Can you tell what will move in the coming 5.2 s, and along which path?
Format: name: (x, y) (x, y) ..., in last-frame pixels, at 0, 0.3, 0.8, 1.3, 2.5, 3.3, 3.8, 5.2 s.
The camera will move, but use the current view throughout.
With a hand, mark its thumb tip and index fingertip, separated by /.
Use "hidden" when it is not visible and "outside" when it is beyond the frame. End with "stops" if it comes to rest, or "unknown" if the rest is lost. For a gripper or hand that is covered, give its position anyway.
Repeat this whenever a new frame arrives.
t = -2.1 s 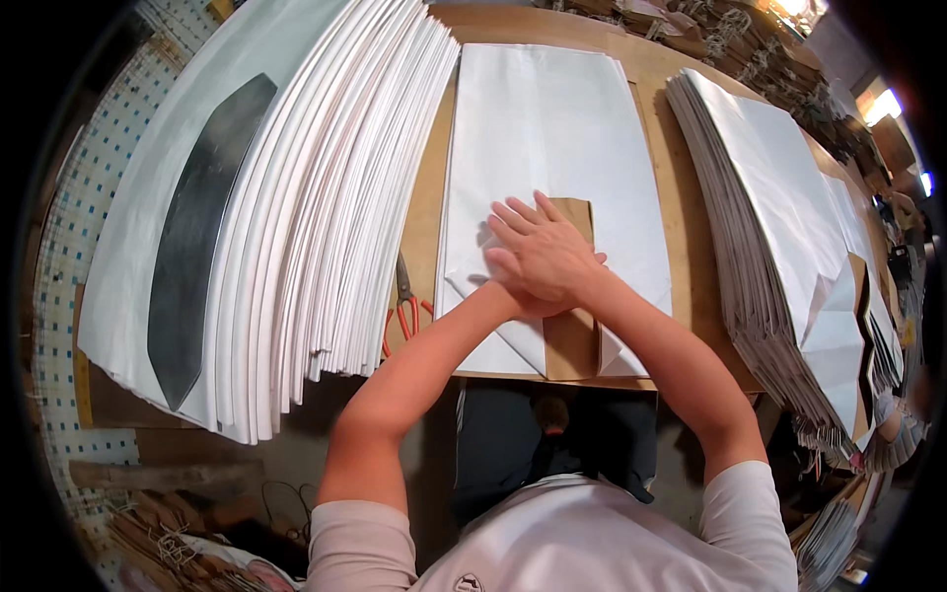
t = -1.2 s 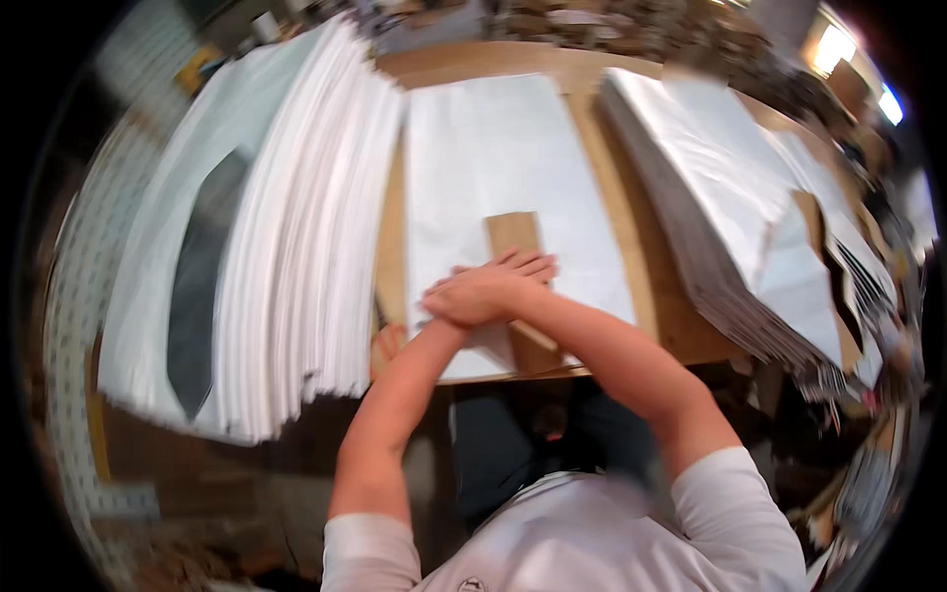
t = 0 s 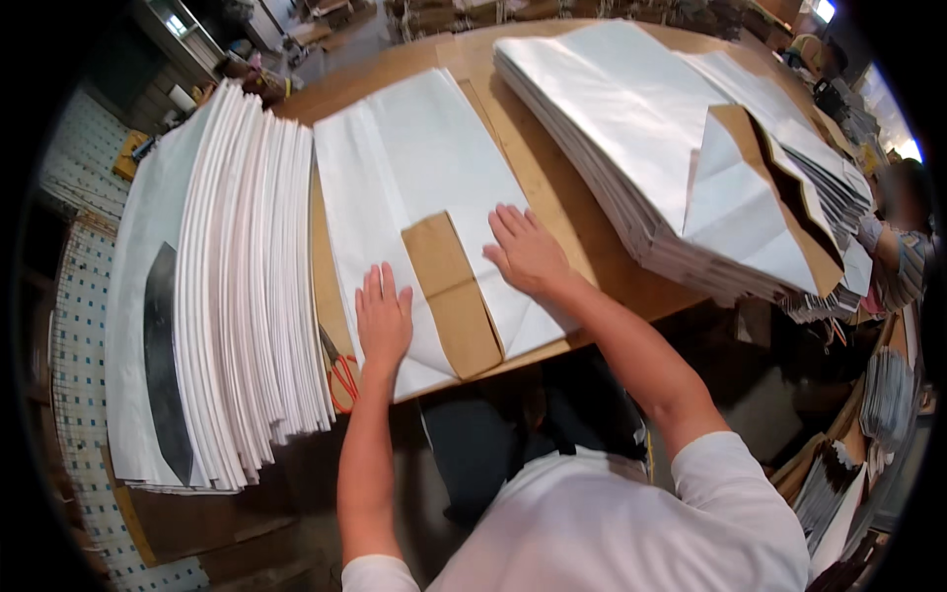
flat metal plate with pointed ends: (161, 360) (161, 360) (166, 313) (391, 239) (458, 287) (463, 288) (454, 293) (445, 296)
white paper bag with brown lining: (423, 215) (416, 214) (417, 213) (443, 222) (427, 227) stops
left hand: (408, 296)/(385, 271) (401, 295)/(379, 270) (191, 354)/(140, 345) (366, 338)/(330, 277) (391, 330)/(373, 304) unknown
right hand: (489, 247)/(496, 214) (493, 242)/(498, 209) (531, 283)/(534, 255) (523, 313)/(532, 278) (500, 302)/(515, 267) (502, 302)/(516, 267) (504, 299)/(518, 266) (527, 286)/(505, 268)

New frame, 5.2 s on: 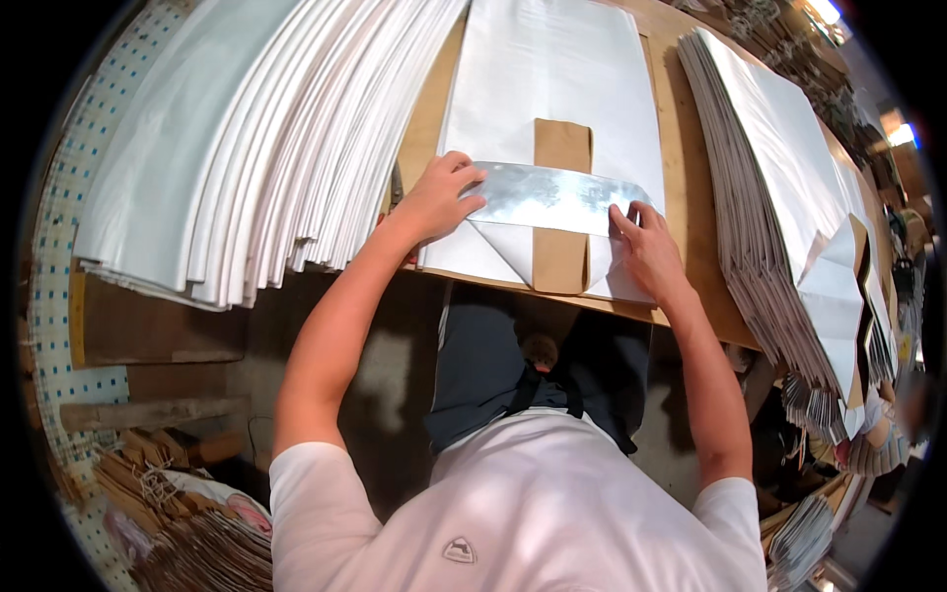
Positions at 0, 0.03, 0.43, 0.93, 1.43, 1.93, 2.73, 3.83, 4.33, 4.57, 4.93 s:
flat metal plate with pointed ends: (550, 198) (554, 197) (567, 195) (577, 192) (579, 167) (540, 157) hidden hidden (710, 227) stops
white paper bag with brown lining: (555, 126) (555, 126) (555, 126) (558, 132) (560, 128) (558, 128) (559, 122) (559, 109) (573, 109) stops
left hand: (479, 194)/(484, 176) (480, 198)/(485, 176) (484, 206)/(493, 196) (477, 237)/(494, 212) (499, 221)/(493, 205) (484, 216)/(521, 198) (512, 193)/(522, 144) (536, 190)/(542, 171) (536, 207)/(553, 183) (538, 211)/(554, 188) (509, 216)/(525, 187)
right hand: (628, 237)/(618, 208) (631, 240)/(617, 210) (634, 247)/(615, 216) (636, 260)/(612, 228) (622, 240)/(623, 228) (626, 241)/(607, 211) (593, 214)/(617, 166) (610, 217)/(600, 196) (567, 179)/(573, 160) (531, 179)/(550, 148) (582, 195)/(606, 165)

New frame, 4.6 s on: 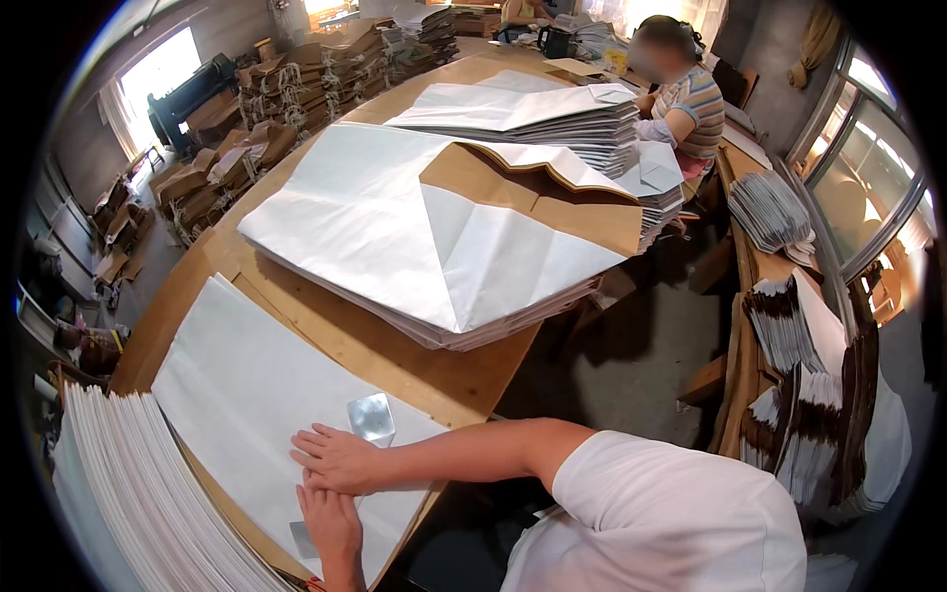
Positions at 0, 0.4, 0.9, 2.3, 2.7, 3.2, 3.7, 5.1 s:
flat metal plate with pointed ends: (370, 417) (370, 417) (370, 417) (370, 417) (359, 440) (349, 463) (340, 481) hidden
white paper bag with brown lining: (271, 403) (270, 404) (267, 409) (267, 408) (268, 400) (277, 416) (277, 419) (420, 179)
left hand: (345, 492)/(330, 466) (343, 513)/(324, 488) (340, 514)/(322, 492) (318, 498)/(295, 479) (322, 509)/(298, 491) (330, 508)/(301, 492) (340, 526)/(313, 512) (299, 586)/(279, 572)
right hand: (317, 485)/(296, 453) (341, 452)/(323, 412) (317, 477)/(298, 444) (324, 474)/(304, 448) (347, 446)/(326, 419) (356, 434)/(334, 406) (394, 392)/(394, 403) (546, 133)/(557, 135)

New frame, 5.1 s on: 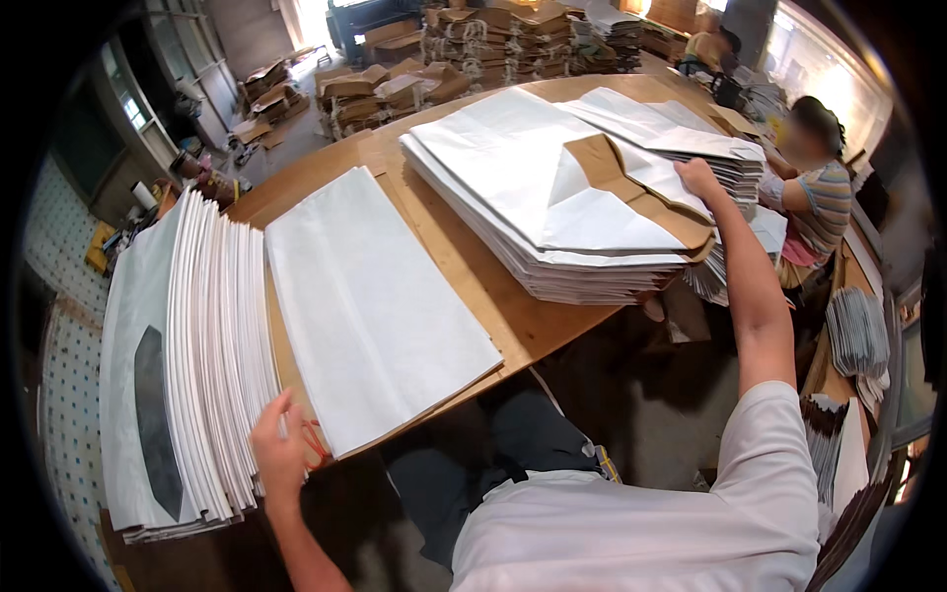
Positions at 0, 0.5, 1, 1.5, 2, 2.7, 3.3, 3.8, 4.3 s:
white paper bag with brown lining: (540, 170) (484, 184) stops
white paper bag with brown lining: (370, 303) (370, 303) (343, 322) (348, 323) (339, 313) stops
left hand: (288, 418)/(279, 402) (317, 447)/(305, 432) (311, 421)/(304, 414) (304, 414)/(304, 399) (301, 409)/(301, 403) (302, 399)/(285, 391) (304, 405)/(284, 392) (344, 366)/(327, 345) (346, 368)/(324, 345)
right hand: (655, 169)/(665, 174) (616, 151)/(604, 139) (458, 327)/(459, 314) (459, 317)/(442, 308) (452, 309)/(448, 306) (444, 296)/(440, 284) (447, 298)/(436, 285) (451, 301)/(432, 287) (454, 305)/(433, 289)

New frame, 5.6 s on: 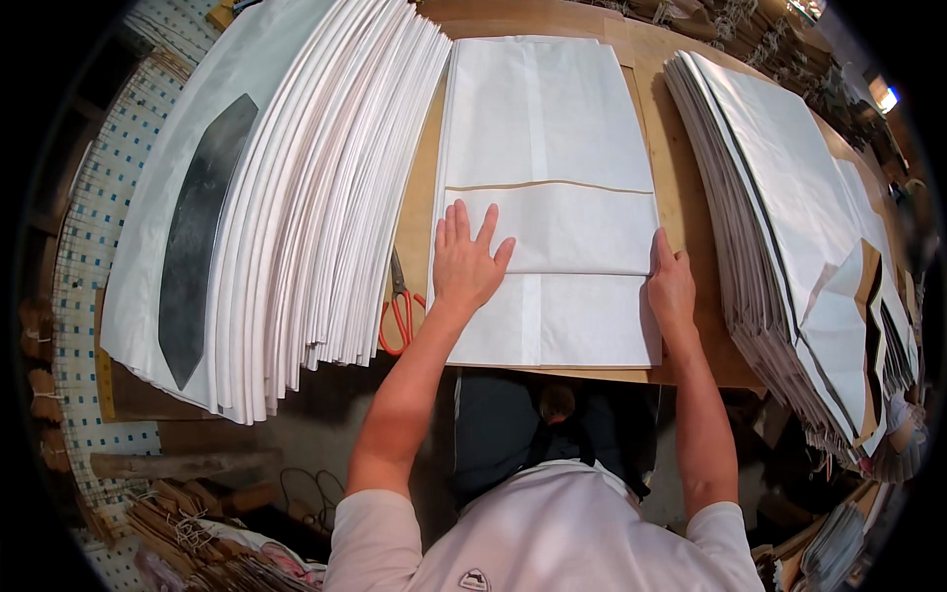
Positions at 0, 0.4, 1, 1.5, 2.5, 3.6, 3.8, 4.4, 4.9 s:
left hand: (509, 241)/(492, 205) (505, 242)/(487, 205) (496, 243)/(479, 207) (493, 243)/(476, 207) (587, 250)/(581, 215) (484, 230)/(464, 198) (499, 224)/(478, 191) (506, 194)/(482, 166) (534, 224)/(534, 187)
right hand: (663, 262)/(660, 231) (662, 266)/(661, 232) (515, 244)/(528, 210) (613, 243)/(636, 212) (613, 245)/(634, 213) (605, 251)/(630, 219) (603, 230)/(629, 197) (636, 207)/(655, 185) (613, 245)/(629, 199)

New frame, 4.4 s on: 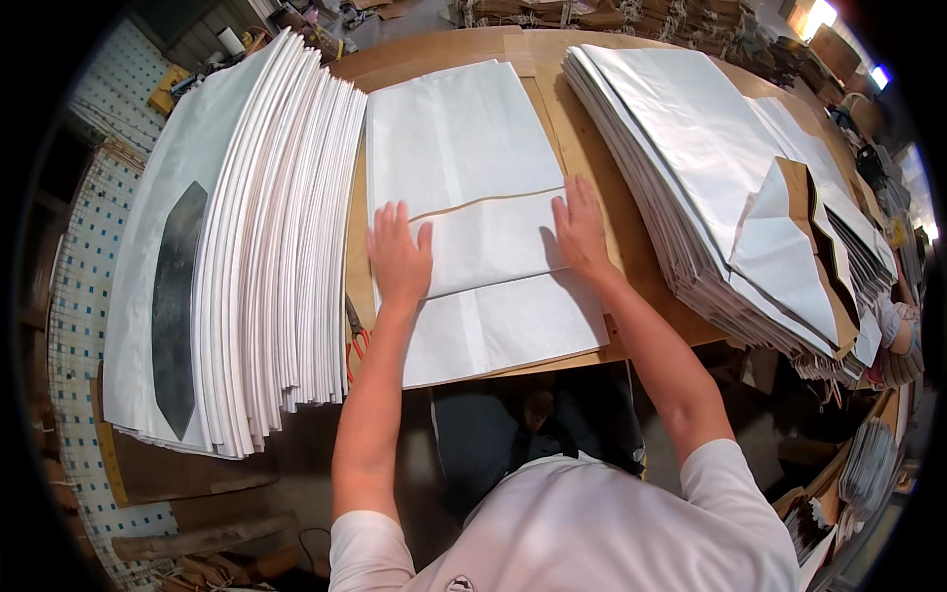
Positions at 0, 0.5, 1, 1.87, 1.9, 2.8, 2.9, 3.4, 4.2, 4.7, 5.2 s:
white paper bag with brown lining: (466, 197) (463, 202) (470, 216) (491, 181) (492, 182) (465, 210) (471, 213) (467, 209) (467, 226) (460, 225) (461, 217)
left hand: (430, 225)/(404, 206) (452, 245)/(444, 212) (450, 258)/(446, 233) (538, 270)/(539, 271) (536, 274)/(538, 275) (568, 271)/(574, 266) (575, 268)/(579, 265) (583, 263)/(581, 257) (333, 273)/(380, 248) (369, 267)/(412, 258) (380, 251)/(416, 258)
right hand: (551, 204)/(566, 179) (529, 244)/(529, 198) (538, 315)/(524, 285) (567, 225)/(535, 223) (565, 227)/(535, 225) (567, 212)/(550, 201) (570, 214)/(554, 201) (568, 214)/(550, 201) (600, 207)/(586, 189) (405, 308)/(403, 315) (411, 295)/(398, 292)

